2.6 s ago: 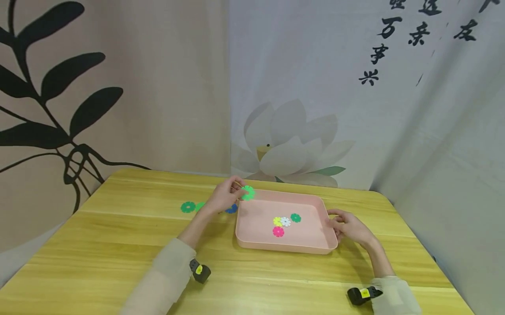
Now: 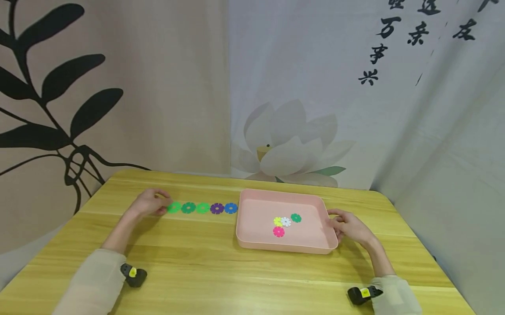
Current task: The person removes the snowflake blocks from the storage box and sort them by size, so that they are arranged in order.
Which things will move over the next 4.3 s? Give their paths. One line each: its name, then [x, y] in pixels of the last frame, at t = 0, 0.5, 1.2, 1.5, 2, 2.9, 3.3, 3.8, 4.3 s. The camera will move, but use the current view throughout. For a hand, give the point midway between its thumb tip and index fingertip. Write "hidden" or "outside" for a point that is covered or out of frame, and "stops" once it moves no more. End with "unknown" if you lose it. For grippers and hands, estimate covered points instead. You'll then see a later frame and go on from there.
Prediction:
pink snowflake block: [279, 232] [279, 232] [279, 232] [279, 232] [279, 232] [278, 231] [272, 219] [244, 201] [209, 195]
left hand: [167, 200] [189, 194] [235, 200] [256, 209] [272, 225] [274, 228] [268, 217] [241, 200] [205, 193]

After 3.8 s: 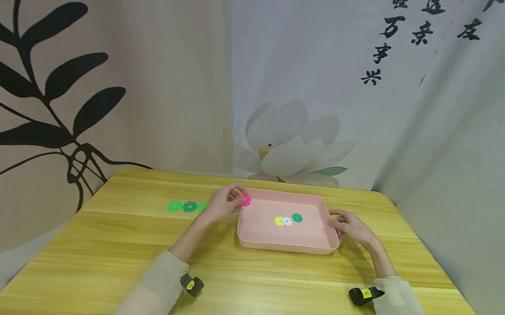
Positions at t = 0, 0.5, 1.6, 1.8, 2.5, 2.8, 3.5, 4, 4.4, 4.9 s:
pink snowflake block: [245, 200] [211, 194] [161, 204] stops
left hand: [243, 199] [207, 192] [156, 203] [156, 203] [167, 195] [188, 193] [244, 200] [269, 212] [274, 217] [273, 220]

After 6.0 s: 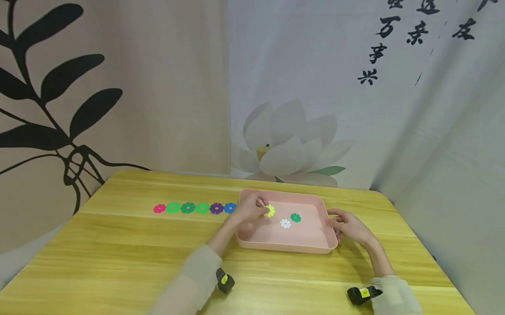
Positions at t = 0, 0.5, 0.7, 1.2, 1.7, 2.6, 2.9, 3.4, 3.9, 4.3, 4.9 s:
yellow snowflake block: [270, 211] [242, 196] [228, 197] [183, 197] [147, 199] [148, 207] stops
left hand: [263, 208] [236, 195] [221, 194] [177, 193] [142, 196] [142, 205] [140, 203] [162, 197] [204, 196] [241, 203] [273, 220]

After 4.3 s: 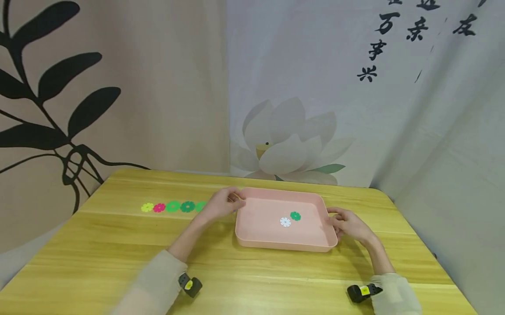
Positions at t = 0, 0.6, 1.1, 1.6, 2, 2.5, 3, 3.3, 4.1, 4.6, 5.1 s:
white snowflake block: [285, 222] [285, 222] [286, 222] [282, 220] [274, 209] [247, 201] [217, 197] [192, 198] [136, 204] stops
left hand: [240, 202] [272, 219] [280, 221] [278, 218] [271, 206] [245, 197] [215, 195] [189, 194] [131, 202] [128, 204] [137, 199]

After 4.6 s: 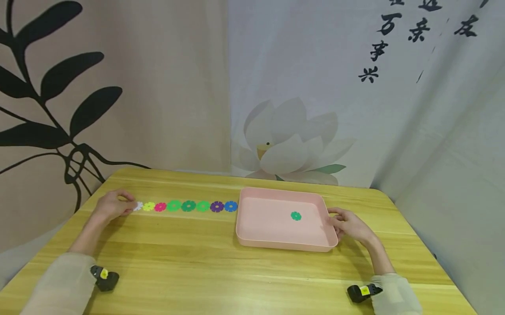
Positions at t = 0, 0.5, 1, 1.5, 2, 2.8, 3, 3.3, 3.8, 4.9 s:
small teal green snowflake block: [296, 216] [296, 216] [296, 216] [296, 216] [296, 216] [296, 216] [296, 215] [296, 218] [291, 217] [233, 195]
left hand: [129, 203] [139, 198] [174, 195] [221, 198] [264, 207] [290, 214] [291, 215] [292, 220] [287, 215] [228, 193]

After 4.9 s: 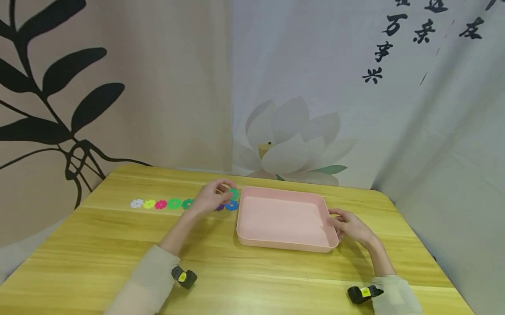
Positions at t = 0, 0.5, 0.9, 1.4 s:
small teal green snowflake block: [234, 194] [192, 192] [159, 193] [128, 198]
left hand: [229, 192] [188, 187] [156, 188] [122, 194]

